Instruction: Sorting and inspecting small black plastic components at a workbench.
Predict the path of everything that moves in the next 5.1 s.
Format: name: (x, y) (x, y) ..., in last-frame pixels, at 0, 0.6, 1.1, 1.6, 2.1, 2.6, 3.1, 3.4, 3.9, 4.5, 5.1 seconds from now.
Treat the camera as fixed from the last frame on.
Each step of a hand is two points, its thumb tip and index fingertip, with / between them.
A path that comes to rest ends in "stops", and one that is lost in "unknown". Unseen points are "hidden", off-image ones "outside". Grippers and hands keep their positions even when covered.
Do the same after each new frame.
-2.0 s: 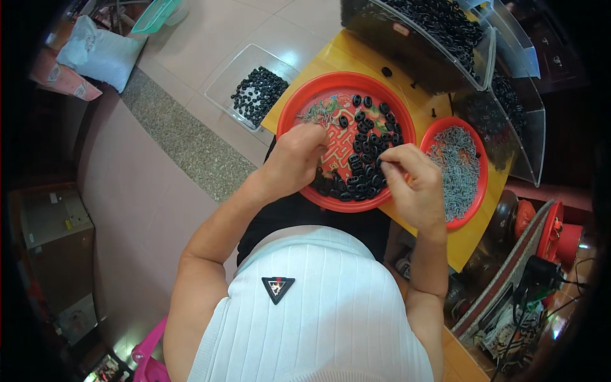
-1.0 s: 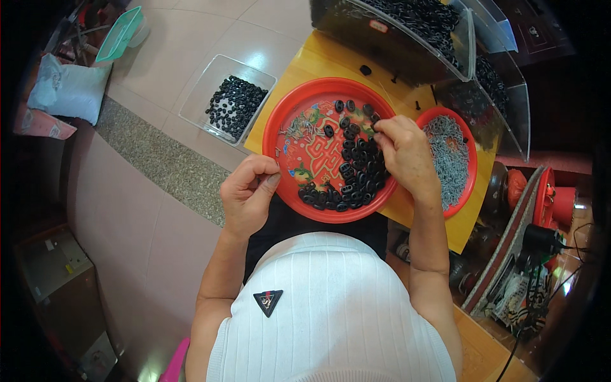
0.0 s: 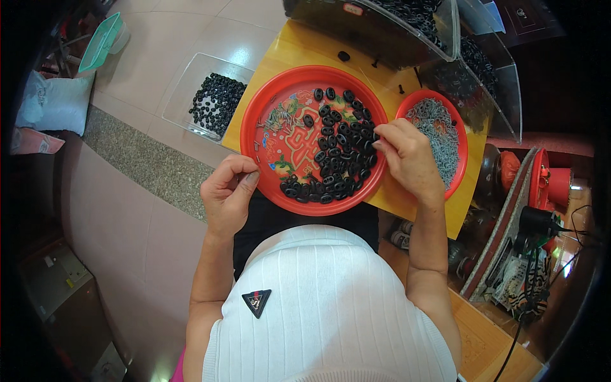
black oval plastic housing: (308, 121) (308, 121) (308, 121) (308, 121) (308, 121) (308, 121) (308, 121) (308, 121) (307, 130) (305, 141) (304, 176)
small black plastic plunger: hidden hidden (336, 164) (323, 168) (310, 172) (307, 172) (313, 170) (320, 159) (343, 157) (339, 170) (324, 174)
small metal spring: (258, 171) (262, 171) (299, 164) (299, 163) (296, 165) (300, 169) (308, 170) (316, 159) hidden hidden hidden
left hand: (256, 173)/(255, 171) (259, 175)/(259, 169) (294, 169)/(294, 159) (293, 167)/(292, 162) (289, 167)/(291, 164) (291, 168)/(294, 164) (305, 171)/(305, 167) (312, 163)/(312, 157) (307, 127)/(312, 118) (296, 143)/(299, 126) (301, 186)/(303, 162)
right hand: (383, 144)/(382, 132) (367, 147)/(364, 141) (338, 165)/(330, 158) (327, 168)/(321, 158) (311, 176)/(308, 167) (308, 176)/(307, 169) (315, 175)/(313, 170) (321, 164)/(321, 160) (345, 158)/(343, 154) (343, 171)/(339, 170) (327, 175)/(324, 175)

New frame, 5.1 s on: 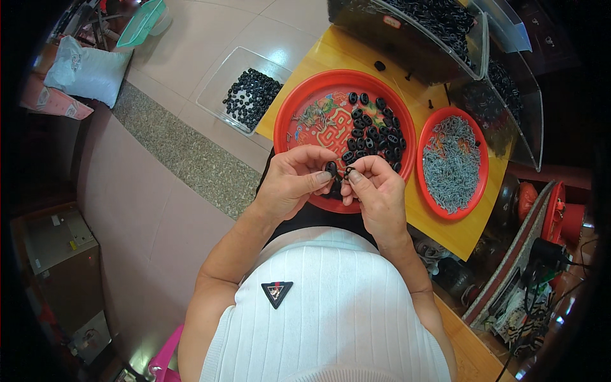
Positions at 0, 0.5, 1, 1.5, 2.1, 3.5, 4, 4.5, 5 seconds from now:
black oval plastic housing: (331, 169) (336, 177) (330, 177) (331, 182) (334, 184) (334, 179) (336, 184) stops
left hand: (326, 178)/(332, 156) (332, 180)/(331, 165) (328, 187)/(334, 168) (329, 193)/(334, 170) (332, 195)/(337, 173) (332, 190)/(335, 168) (334, 194)/(339, 174) (335, 194)/(341, 179) (336, 195)/(340, 173)
right hand: (353, 172)/(349, 172) (359, 169)/(355, 167) (359, 175)/(356, 173) (348, 183)/(348, 182) (344, 184)/(345, 183) (343, 178)/(344, 178) (348, 183)/(345, 176) (345, 185)/(343, 182) (349, 184)/(343, 181)

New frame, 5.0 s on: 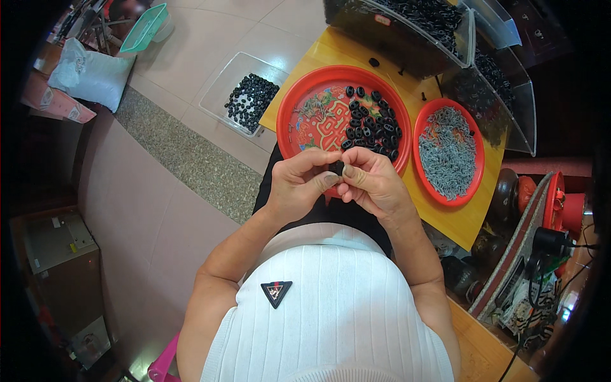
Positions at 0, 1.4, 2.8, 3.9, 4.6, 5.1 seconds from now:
black oval plastic housing: (336, 168) (336, 214) (326, 194) (345, 167) (342, 159) (339, 161)
left hand: (337, 177)/(340, 155) (335, 221)/(333, 205) (322, 201)/(322, 186) (337, 171)/(340, 161) (334, 165)/(337, 153) (332, 166)/(335, 151)
right hand: (350, 166)/(343, 164) (344, 200)/(341, 199) (337, 192)/(332, 186) (354, 175)/(358, 159) (350, 169)/(351, 151) (350, 169)/(347, 153)

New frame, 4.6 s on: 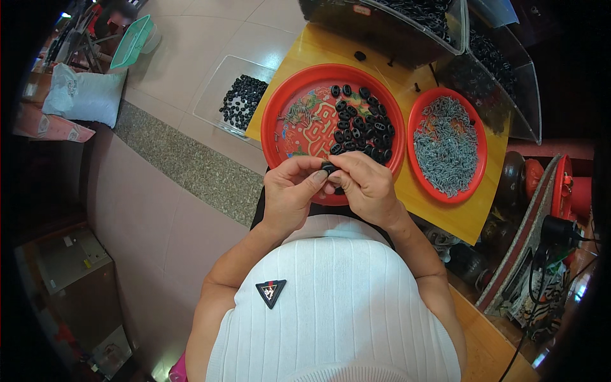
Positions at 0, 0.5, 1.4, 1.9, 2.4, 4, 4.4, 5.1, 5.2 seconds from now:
left hand: (321, 175)/(324, 161) (319, 176)/(321, 160) (321, 174)/(323, 158) (320, 174)/(321, 157) (326, 175)/(328, 155) (277, 165)/(276, 151) (276, 165)/(275, 152) (278, 150)/(276, 149) (287, 154)/(282, 151)
right hand: (338, 177)/(336, 160) (338, 177)/(333, 161) (337, 173)/(331, 158) (337, 172)/(330, 158) (339, 167)/(337, 160) (355, 176)/(352, 168) (317, 169)/(314, 164) (307, 170)/(307, 164) (307, 170)/(308, 165)

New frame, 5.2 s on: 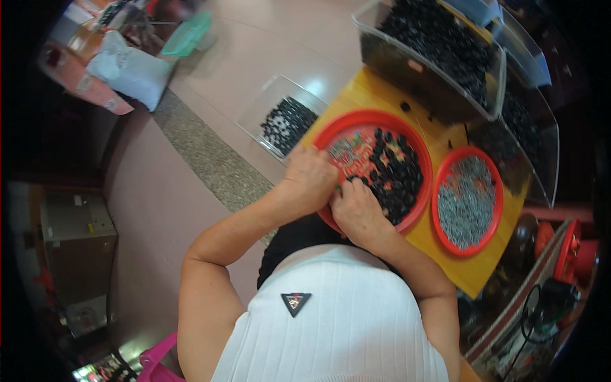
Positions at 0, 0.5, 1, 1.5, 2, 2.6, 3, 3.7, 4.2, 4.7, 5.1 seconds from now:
small black plastic plunger: hidden hidden hidden hidden hidden (365, 189) (362, 181) (364, 192) (363, 195) (361, 199) (366, 207)
small metal spring: hidden hidden hidden hidden hidden (341, 180) (351, 187) (355, 189) (356, 193) (357, 197) (362, 205)
left hand: (325, 184)/(321, 180) (330, 183)/(325, 178) (333, 184)/(330, 176) (327, 180)/(328, 174) (329, 179)/(329, 175) (336, 181)/(338, 176) (346, 188)/(348, 184) (349, 188)/(349, 178) (351, 194)/(351, 182) (353, 199)/(353, 189) (358, 209)/(360, 199)
right hand: (340, 203)/(342, 198) (344, 204)/(344, 195) (346, 207)/(345, 199) (344, 206)/(343, 195) (351, 197)/(346, 193) (370, 186)/(365, 182) (368, 182)/(365, 175) (366, 196)/(364, 190) (363, 201)/(365, 194) (362, 204)/(363, 199) (363, 212)/(365, 209)

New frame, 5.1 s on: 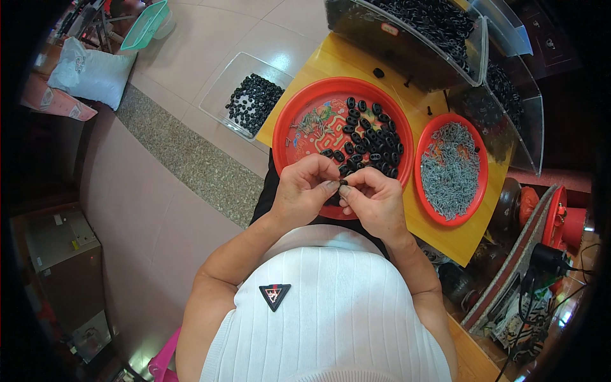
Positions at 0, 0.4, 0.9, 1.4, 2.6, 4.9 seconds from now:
black oval plastic housing: (327, 153) (327, 153) hidden hidden (319, 164) (333, 176)
small black plastic plunger: (344, 183) (367, 177) (367, 176) (365, 178) (338, 163) (341, 177)
left hand: (336, 186)/(336, 176) (303, 155)/(305, 144) (320, 161)/(326, 144) (328, 175)/(337, 166) (321, 167)/(321, 152) (330, 183)/(335, 166)
right hand: (342, 189)/(343, 185) (367, 181)/(367, 178) (368, 181)/(367, 175) (368, 181)/(366, 179) (342, 163)/(335, 160) (345, 173)/(342, 169)

